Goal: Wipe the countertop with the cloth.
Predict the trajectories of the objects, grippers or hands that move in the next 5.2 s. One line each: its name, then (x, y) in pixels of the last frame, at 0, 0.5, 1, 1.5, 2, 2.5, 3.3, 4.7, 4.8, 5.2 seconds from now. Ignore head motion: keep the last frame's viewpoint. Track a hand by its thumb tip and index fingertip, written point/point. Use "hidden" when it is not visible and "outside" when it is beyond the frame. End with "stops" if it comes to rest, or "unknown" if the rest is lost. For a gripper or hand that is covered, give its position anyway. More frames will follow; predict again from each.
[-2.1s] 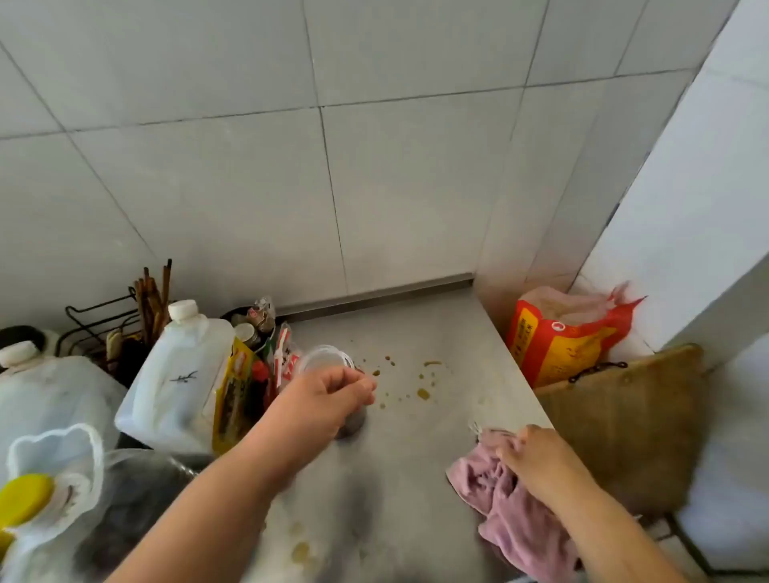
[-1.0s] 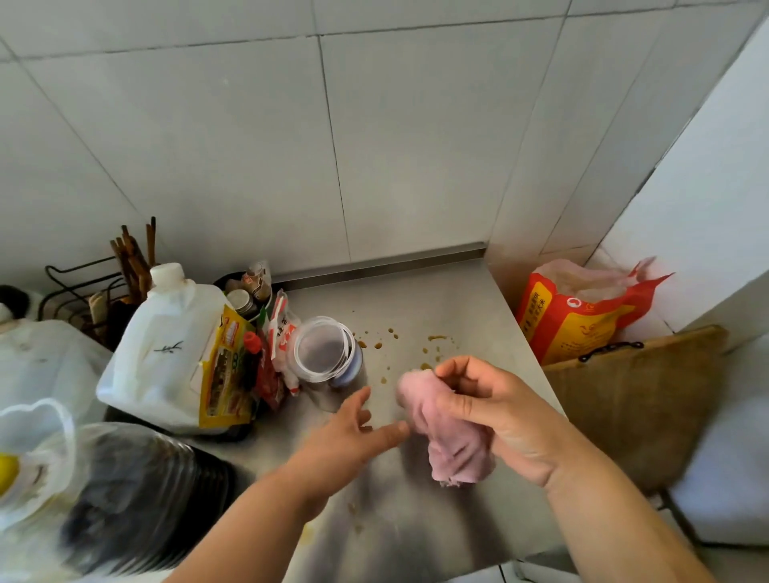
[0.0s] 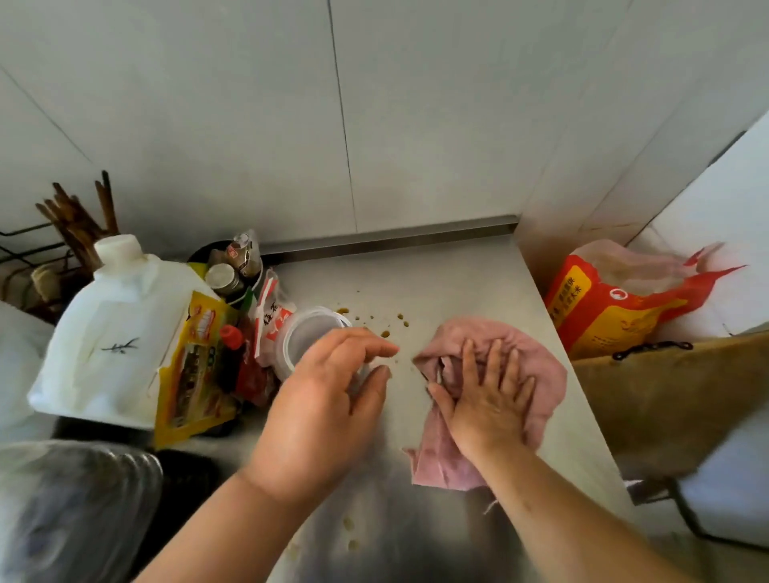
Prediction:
pink cloth: (487, 397) (435, 352) (433, 326) (391, 339) (465, 283) (453, 346) (455, 347) (518, 384) (531, 377) (458, 440)
clear jar of dark seasoning: (315, 346) (333, 349) (318, 384) (313, 400) (339, 389) (348, 382) (359, 370) (325, 411) (325, 419) (317, 464)
left hand: (385, 366)/(398, 345) (368, 357)/(323, 283) (342, 401)/(326, 315) (326, 425)/(316, 337) (355, 412)/(346, 324) (370, 398)/(339, 316) (375, 375)/(346, 306) (352, 421)/(315, 342) (351, 431)/(314, 352) (337, 499)/(315, 406)
right hand: (441, 378)/(480, 339) (390, 343)/(399, 301) (395, 298)/(400, 268) (356, 368)/(337, 337) (415, 282)/(426, 256) (438, 346)/(416, 323) (422, 371)/(415, 334) (499, 394)/(503, 356) (509, 386)/(521, 349) (403, 460)/(407, 415)

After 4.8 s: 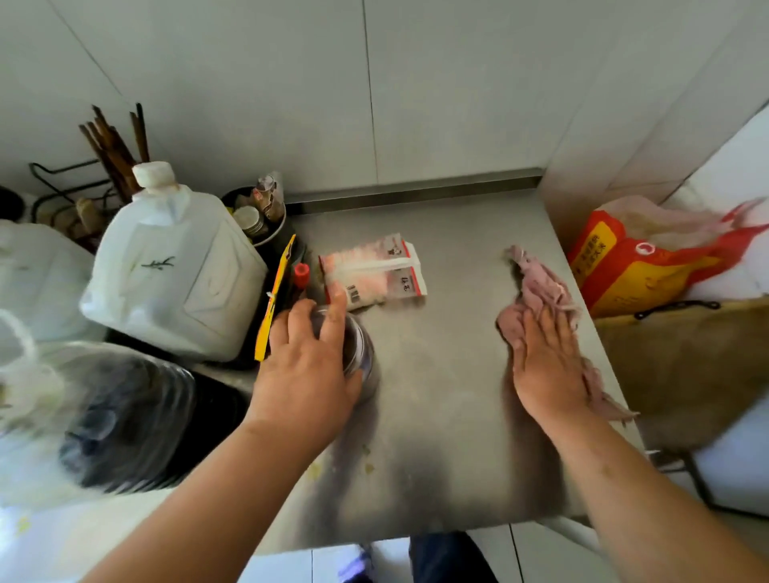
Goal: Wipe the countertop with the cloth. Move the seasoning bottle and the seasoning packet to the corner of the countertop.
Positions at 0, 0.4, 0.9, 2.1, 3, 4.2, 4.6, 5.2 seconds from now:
pink cloth: (550, 327) (469, 400) (465, 439) (632, 426) (282, 474) (537, 442) (454, 418) (454, 418)
clear jar of dark seasoning: (344, 352) (333, 397) (326, 432) (447, 344) stops
yellow seasoning packet: (275, 297) (275, 297) (275, 297) (275, 297) (275, 297) (275, 297) (275, 297) (290, 287)
left hand: (369, 359)/(335, 281) (353, 417)/(335, 331) (341, 448)/(324, 359) (471, 416)/(505, 386) (225, 550)/(236, 513) (358, 418)/(353, 377) (321, 352)/(303, 308) (307, 331)/(272, 302)
right hand: (527, 335)/(542, 301) (417, 399)/(423, 358) (449, 453)/(448, 404) (596, 415)/(632, 387) (242, 527)/(234, 471) (453, 411)/(517, 342) (378, 325)/(409, 247) (303, 297)/(304, 299)

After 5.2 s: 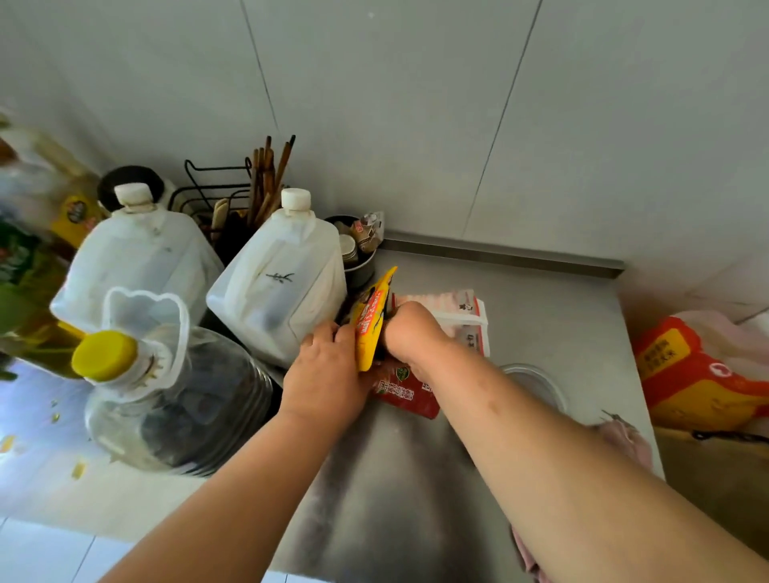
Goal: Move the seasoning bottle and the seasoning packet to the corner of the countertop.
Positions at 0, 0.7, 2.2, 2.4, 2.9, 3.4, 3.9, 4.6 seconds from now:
white jug with black handwritten mark: (282, 286) (282, 286) (282, 286) (282, 286) (282, 286) (282, 286) (282, 286) (398, 282)
yellow seasoning packet: (373, 319) (351, 311) (333, 376) (332, 376) (328, 376) (334, 375) (315, 399) (322, 402)
red spouted sauce pouch: (405, 387) (405, 387) (405, 387) (404, 368) (365, 406) (355, 425) (334, 445) (339, 443)
white and red salt packet: (451, 321) (435, 318) (352, 408) (352, 407) (342, 417) (332, 460) (308, 482) (309, 480)
left hand: (380, 364)/(352, 327) (353, 339)/(346, 334) (314, 415)/(322, 384) (314, 416)/(320, 387) (319, 429)/(325, 410) (319, 412)/(318, 420) (287, 468)/(298, 436) (295, 460)/(310, 422)
right hand: (381, 330)/(379, 331) (449, 326)/(472, 320) (403, 381)/(433, 398) (410, 382)/(418, 388) (363, 389)/(375, 406) (342, 341)/(343, 358) (260, 241)/(271, 231) (398, 231)/(400, 218)

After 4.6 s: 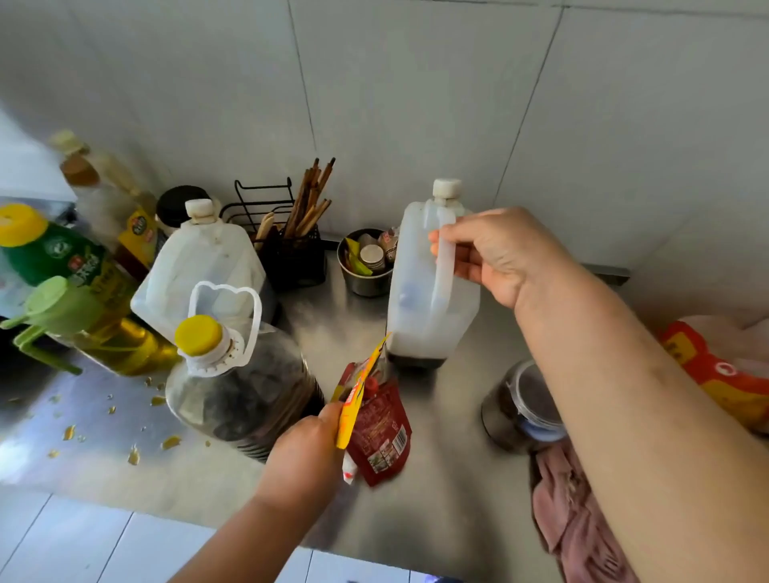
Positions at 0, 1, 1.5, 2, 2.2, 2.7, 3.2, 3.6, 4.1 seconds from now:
pink cloth: (577, 517) (577, 517) (577, 517) (577, 517) (577, 517) (577, 517) (577, 517) (577, 517) (519, 494)
clear jar of dark seasoning: (525, 406) (525, 406) (525, 406) (525, 406) (525, 406) (525, 406) (562, 377) (595, 370) (595, 370)
white jug with black handwritten mark: (430, 282) (645, 278) (643, 275) (643, 266) stops
yellow seasoning packet: (359, 393) (524, 263) (546, 265) (560, 280) (557, 285) (544, 292) stops
red spouted sauce pouch: (379, 427) (549, 302) (576, 303) (591, 304) (593, 302) (581, 308) stops
white and red salt packet: (350, 463) (501, 335) (530, 335) (550, 324) (549, 326) (542, 332) stops
left hand: (339, 441)/(350, 408) (509, 283)/(503, 287) (542, 301)/(535, 294) (575, 327)/(555, 299) (572, 326)/(550, 296) (520, 317)/(518, 293) (481, 377)/(489, 355) (468, 391)/(475, 371) (433, 402)/(435, 380)
right hand: (436, 236)/(435, 225) (675, 237)/(688, 228) (690, 230)/(684, 220) (697, 244)/(701, 224) (684, 246)/(685, 226) (603, 333)/(611, 310) (553, 383)/(620, 339) (601, 399)/(678, 394) (504, 415)/(506, 398)

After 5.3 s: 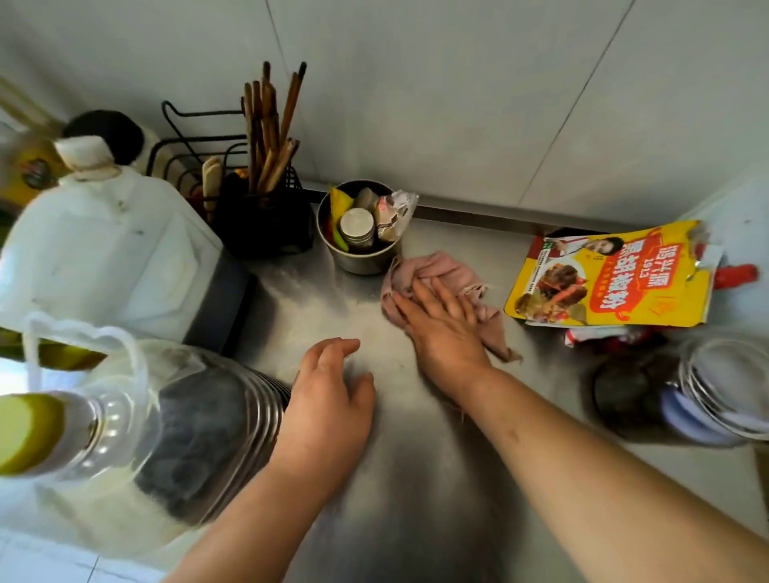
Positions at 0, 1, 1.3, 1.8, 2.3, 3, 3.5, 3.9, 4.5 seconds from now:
pink cloth: (442, 301) (434, 452) stops
clear jar of dark seasoning: (682, 391) (682, 391) (682, 391) (682, 391) (682, 391) (682, 391) (682, 391) (700, 405) (705, 459)
large clear oil bottle with yellow cap: (162, 439) (162, 439) (141, 486) (200, 469) (586, 430) (606, 386) (585, 370) (573, 366) (582, 370)
left hand: (365, 372)/(358, 338) outside/(223, 553) (126, 551)/(149, 531) (198, 495)/(228, 445) (483, 469)/(507, 466) (533, 403)/(548, 383) (581, 380)/(579, 318) (570, 355)/(558, 325) (590, 376)/(570, 333)
right hand: (415, 323)/(394, 287) (130, 453)/(188, 384) outside unknown

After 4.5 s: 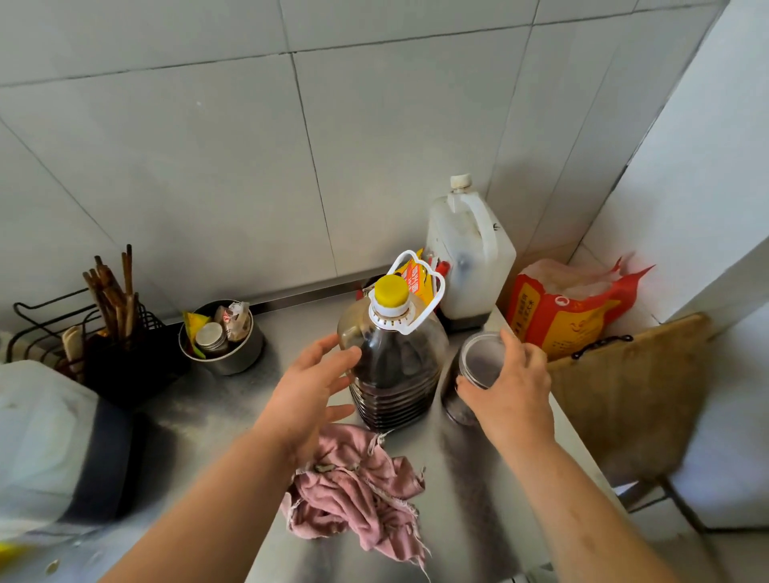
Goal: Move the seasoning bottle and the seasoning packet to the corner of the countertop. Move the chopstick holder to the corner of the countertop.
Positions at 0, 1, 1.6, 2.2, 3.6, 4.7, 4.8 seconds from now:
clear jar of dark seasoning: (477, 376) (522, 431) (406, 383) stops
white jug of dark sauce: (54, 451) (54, 451) (54, 451) (54, 451) (153, 449) (278, 358) (279, 357)
large clear oil bottle with yellow cap: (393, 358) (510, 337) (523, 337) stops
yellow seasoning packet: (415, 276) (415, 276) (415, 276) (415, 276) (415, 276) (381, 299) (378, 300)
red spouted sauce pouch: (441, 270) (441, 270) (441, 270) (441, 270) (441, 270) (418, 281) (417, 279)
left hand: (361, 354)/(354, 336) (495, 347)/(482, 318) (296, 386)/(292, 371) (185, 362)/(171, 333) (47, 412)/(50, 452) (242, 315)/(251, 330) (243, 313)/(253, 328)
right hand: (460, 376)/(506, 326) (493, 434)/(556, 382) (381, 396)/(419, 338) (243, 416)/(251, 368) (258, 417)/(265, 401) (390, 286)/(412, 291) (391, 287)/(409, 295)

